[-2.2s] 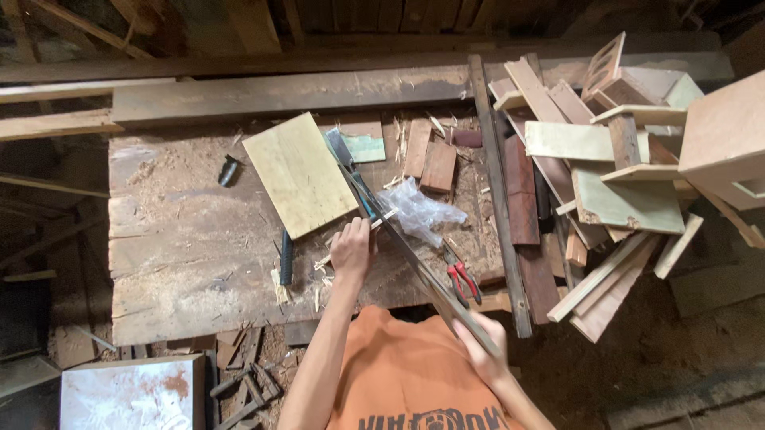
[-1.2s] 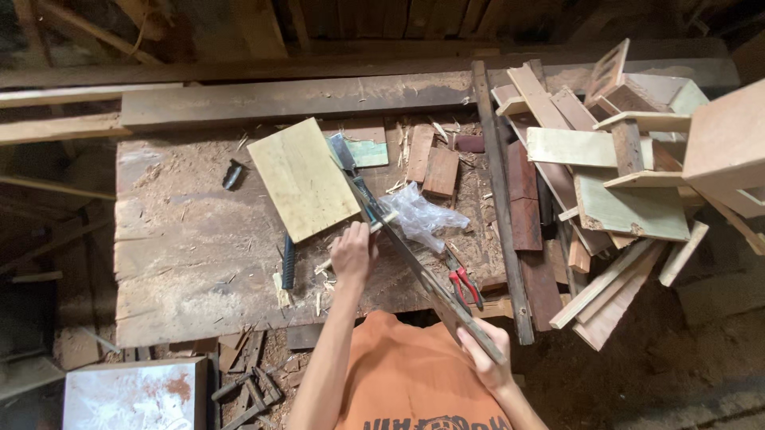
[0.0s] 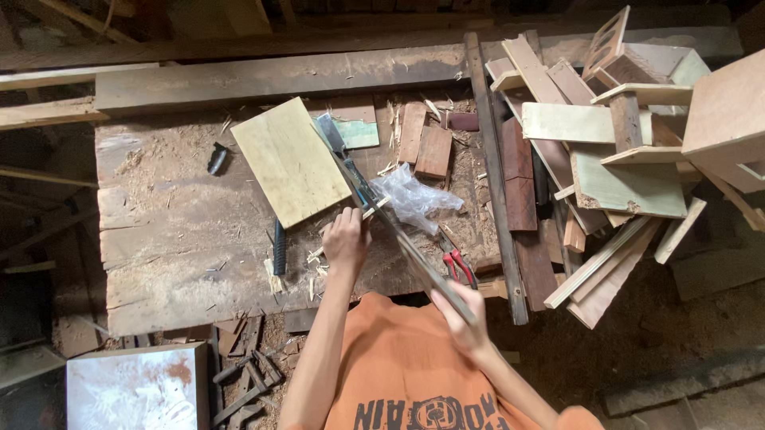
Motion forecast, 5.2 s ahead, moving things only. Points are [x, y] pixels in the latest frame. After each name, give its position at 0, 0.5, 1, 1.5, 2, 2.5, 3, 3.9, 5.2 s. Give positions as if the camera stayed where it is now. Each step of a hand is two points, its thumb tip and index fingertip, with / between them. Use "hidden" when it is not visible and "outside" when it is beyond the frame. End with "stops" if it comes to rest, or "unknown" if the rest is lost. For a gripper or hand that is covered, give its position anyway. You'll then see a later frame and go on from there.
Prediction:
hand saw with wooden handle: [398, 235] [399, 237] [405, 249] [413, 257] [418, 263] [415, 259] [417, 262] [403, 242] [419, 262]
left hand: [363, 214]/[358, 214] [358, 218]/[360, 210] [362, 219]/[355, 223] [355, 218]/[351, 219] [355, 218]/[355, 218] [361, 214]/[353, 222] [357, 211]/[352, 219] [356, 222]/[352, 219] [369, 230]/[366, 230]
right hand: [437, 295]/[443, 306] [441, 297]/[445, 309] [457, 311]/[458, 319] [461, 323]/[457, 324] [464, 327]/[464, 335] [465, 325]/[466, 334] [471, 327]/[469, 332] [450, 304]/[453, 310] [468, 325]/[468, 335]

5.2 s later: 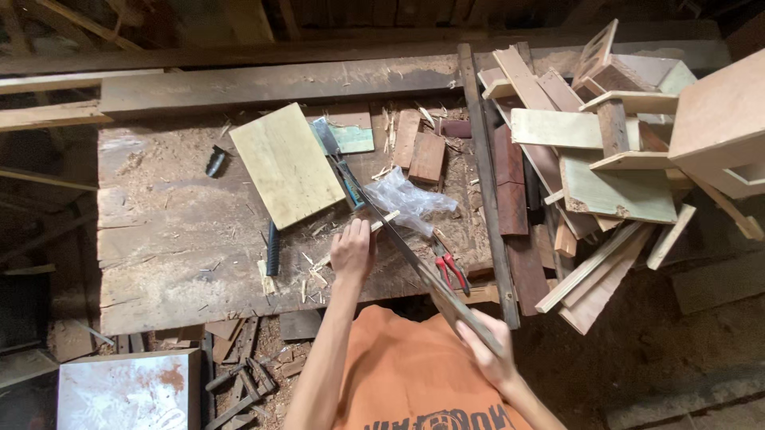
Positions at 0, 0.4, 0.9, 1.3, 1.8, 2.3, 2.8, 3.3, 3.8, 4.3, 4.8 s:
thin pale wooden stick: [356, 240] [357, 241] [349, 238] [346, 237] [356, 241] [360, 242] [364, 243] [361, 240] [370, 254] [359, 240] [354, 239]
left hand: [368, 232]/[366, 233] [373, 228]/[366, 229] [361, 226]/[358, 225] [358, 226]/[353, 227] [370, 229]/[362, 230] [384, 230]/[370, 236] [382, 228]/[371, 236] [375, 229]/[368, 233] [377, 244]/[379, 244] [374, 232]/[368, 230] [374, 229]/[365, 228]

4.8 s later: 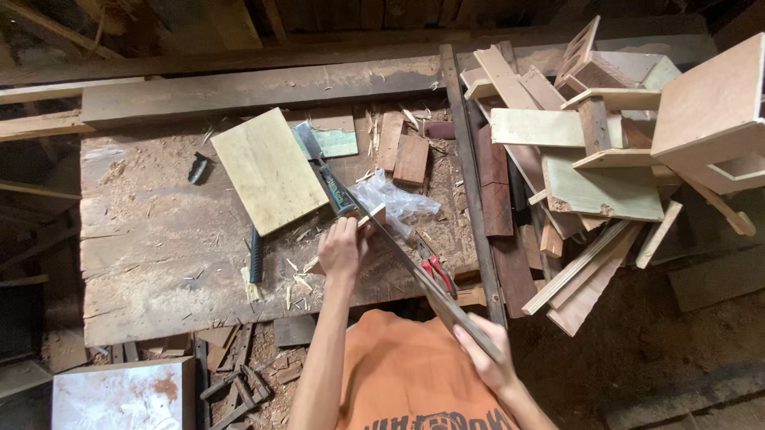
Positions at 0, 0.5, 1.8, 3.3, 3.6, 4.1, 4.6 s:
hand saw with wooden handle: [410, 265] [414, 263] [402, 242] [409, 251] [406, 254] [410, 259] [415, 268]
thin pale wooden stick: [345, 238] [350, 239] [363, 243] [354, 237] [347, 234] [350, 236] [351, 240]
left hand: [365, 228]/[357, 227] [368, 226]/[360, 228] [377, 231]/[371, 233] [376, 225]/[364, 235] [366, 227]/[360, 228] [367, 227]/[361, 231] [374, 225]/[363, 234]
right hand: [460, 330]/[460, 339] [461, 321]/[461, 329] [442, 297]/[448, 312] [456, 316]/[453, 324] [453, 316]/[456, 329] [453, 321]/[453, 333] [462, 330]/[459, 338]

